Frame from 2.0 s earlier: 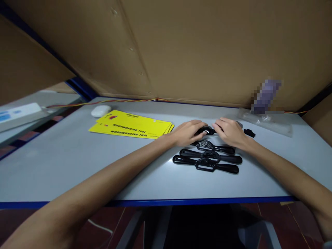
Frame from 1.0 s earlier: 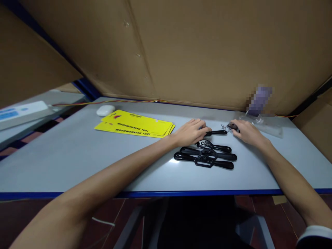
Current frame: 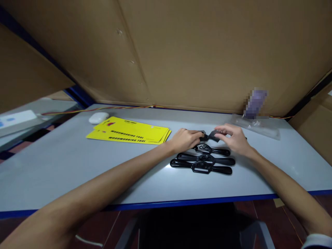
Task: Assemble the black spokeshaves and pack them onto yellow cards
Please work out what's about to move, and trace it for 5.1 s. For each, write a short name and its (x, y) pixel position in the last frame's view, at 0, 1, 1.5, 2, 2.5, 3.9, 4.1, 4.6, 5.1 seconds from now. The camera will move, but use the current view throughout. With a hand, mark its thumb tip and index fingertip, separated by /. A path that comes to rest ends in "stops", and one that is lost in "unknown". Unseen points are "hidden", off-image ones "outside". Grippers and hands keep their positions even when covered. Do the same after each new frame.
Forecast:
black spokeshave: (203, 136) (201, 135) (202, 136) (202, 136) (197, 131) stops
slotted steel blade: (213, 136) (204, 144) (204, 144) (204, 144) (204, 144) (204, 142) (203, 142) stops
black cap iron: hidden (239, 134) (239, 133) (210, 145) (206, 145) (205, 145) stops
left hand: (198, 137)/(203, 136) (192, 132)/(197, 136) (202, 141)/(203, 137) (200, 132)/(201, 139) (197, 129)/(197, 134) (204, 147)/(203, 142) stops
right hand: (216, 133)/(213, 130) (242, 137)/(241, 134) (240, 136)/(240, 131) (210, 148)/(207, 141) (208, 148)/(205, 142) (212, 145)/(211, 147) (211, 147)/(210, 148) (209, 145)/(209, 146) (207, 145)/(209, 147)

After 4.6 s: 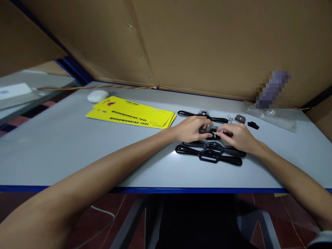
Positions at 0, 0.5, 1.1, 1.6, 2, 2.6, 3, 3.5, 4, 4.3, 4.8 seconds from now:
right hand: (217, 133)/(217, 134) (215, 133)/(217, 135) (215, 137)/(216, 138) (214, 135)/(217, 136) (216, 138)/(211, 139) (217, 136)/(208, 131) (213, 135)/(213, 134) (215, 134)/(217, 135) (214, 136)/(217, 139) (215, 136)/(212, 130) (214, 138)/(213, 139)

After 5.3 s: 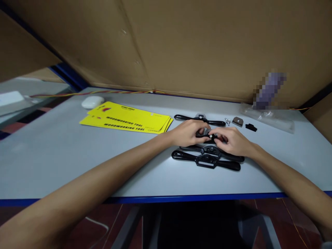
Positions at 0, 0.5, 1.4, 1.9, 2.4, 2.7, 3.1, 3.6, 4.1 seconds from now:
right hand: (216, 139)/(208, 137) (215, 140)/(213, 142) (215, 139)/(210, 136) (215, 138)/(213, 136) (216, 138)/(211, 134) (216, 139)/(209, 134) (219, 136)/(212, 131) (219, 135)/(215, 132) (218, 136)/(215, 133)

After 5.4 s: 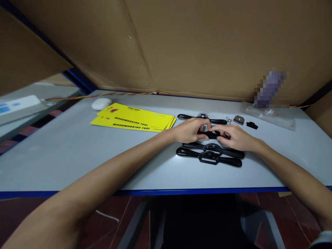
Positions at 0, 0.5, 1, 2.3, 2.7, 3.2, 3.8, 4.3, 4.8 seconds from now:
left hand: (207, 138)/(207, 132) (208, 138)/(206, 132) (208, 138)/(206, 133) (208, 138)/(213, 132) (208, 137)/(215, 132) (207, 137)/(215, 133) (206, 137)/(215, 134) (206, 136)/(216, 134) (206, 131)/(207, 131)
right hand: (218, 137)/(208, 132) (217, 135)/(213, 133) (216, 136)/(222, 138) (218, 134)/(218, 129) (219, 134)/(218, 130) (217, 134)/(218, 129) (216, 136)/(215, 128) (219, 135)/(215, 130) (241, 116)/(240, 113)

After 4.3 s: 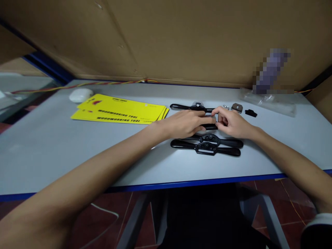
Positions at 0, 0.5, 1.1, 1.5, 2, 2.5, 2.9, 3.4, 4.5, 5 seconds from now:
black spokeshave: (210, 126) (203, 124) (195, 113) (193, 108) stops
black spokeshave: (210, 139) (210, 139) (210, 139) (210, 139) (210, 139) (211, 138) (216, 128) stops
slotted steel blade: hidden (236, 106) (236, 106) (237, 106) (208, 135) (210, 135) (217, 123) stops
black cap iron: hidden hidden hidden hidden hidden hidden hidden (249, 112) (218, 126) (216, 127)
left hand: (203, 127)/(213, 124) (202, 121)/(204, 121) (199, 113)/(198, 105) (196, 109)/(196, 99) (205, 126)/(199, 131) (205, 123)/(199, 129) (206, 125)/(203, 127) (208, 132)/(213, 117) (209, 132)/(212, 117) (210, 129)/(215, 115)
right hand: (216, 125)/(212, 119) (240, 104)/(238, 100) (237, 110)/(236, 107) (234, 110)/(231, 102) (211, 137)/(203, 136) (209, 138)/(200, 132) (215, 126)/(209, 119) (249, 111)/(249, 108) (218, 121)/(218, 122) (233, 109)/(227, 107)

